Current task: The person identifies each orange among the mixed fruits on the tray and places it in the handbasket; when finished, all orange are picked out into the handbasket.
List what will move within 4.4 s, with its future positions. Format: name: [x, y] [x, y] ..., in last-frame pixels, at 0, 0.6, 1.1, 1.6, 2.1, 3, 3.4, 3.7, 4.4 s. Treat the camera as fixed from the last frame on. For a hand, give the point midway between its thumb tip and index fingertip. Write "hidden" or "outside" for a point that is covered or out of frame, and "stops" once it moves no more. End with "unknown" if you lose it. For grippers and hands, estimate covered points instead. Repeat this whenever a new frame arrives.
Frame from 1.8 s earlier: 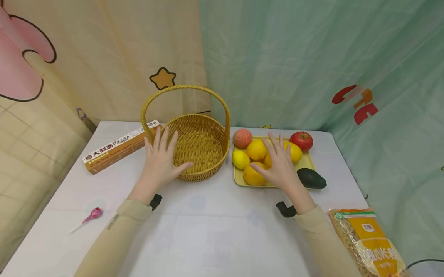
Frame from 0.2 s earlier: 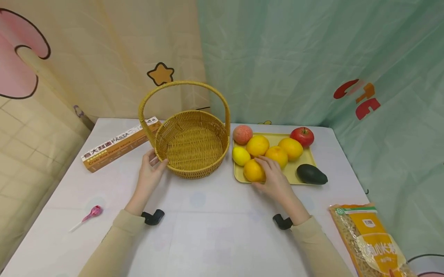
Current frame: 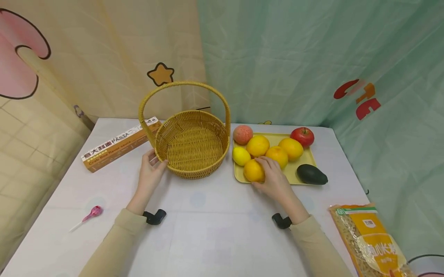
orange: [254, 171] [251, 166] [208, 148] [182, 153] [178, 152] [182, 162] stops
right hand: [253, 172] [249, 165] [206, 148] [179, 152] [175, 152] [215, 150] [263, 153] [280, 153] [278, 156]

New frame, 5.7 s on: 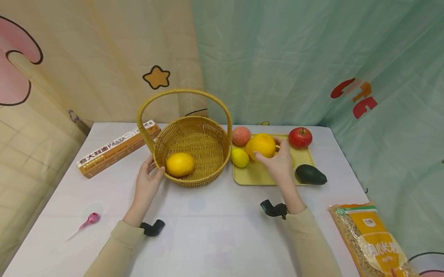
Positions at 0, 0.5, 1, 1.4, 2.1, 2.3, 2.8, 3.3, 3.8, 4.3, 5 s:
orange: [263, 147] [213, 144] [203, 141] [205, 139] [198, 143] stops
right hand: [264, 145] [213, 142] [201, 139] [203, 138] [201, 139] [200, 143] [225, 147] [267, 150] [276, 154] [273, 159] [278, 160]

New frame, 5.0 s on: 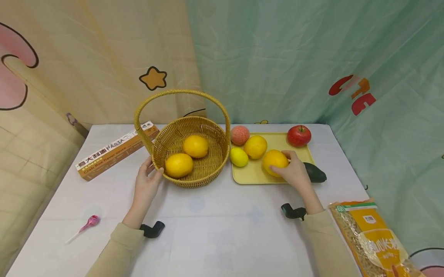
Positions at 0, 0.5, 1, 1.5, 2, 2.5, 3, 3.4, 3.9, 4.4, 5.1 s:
orange: [275, 163] [246, 150] [210, 152] [206, 152] [204, 143] stops
right hand: [277, 159] [248, 147] [208, 150] [204, 151] [203, 143] [204, 145] [227, 145] [258, 139] [265, 141] [260, 141] [257, 143]

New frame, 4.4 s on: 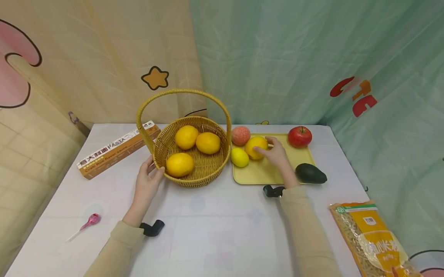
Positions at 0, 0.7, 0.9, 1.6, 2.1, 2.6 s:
orange: [257, 148] [257, 148] [257, 148] [249, 141] [219, 150] [206, 155]
right hand: [260, 142] [258, 143] [258, 144] [250, 137] [217, 147] [204, 154]

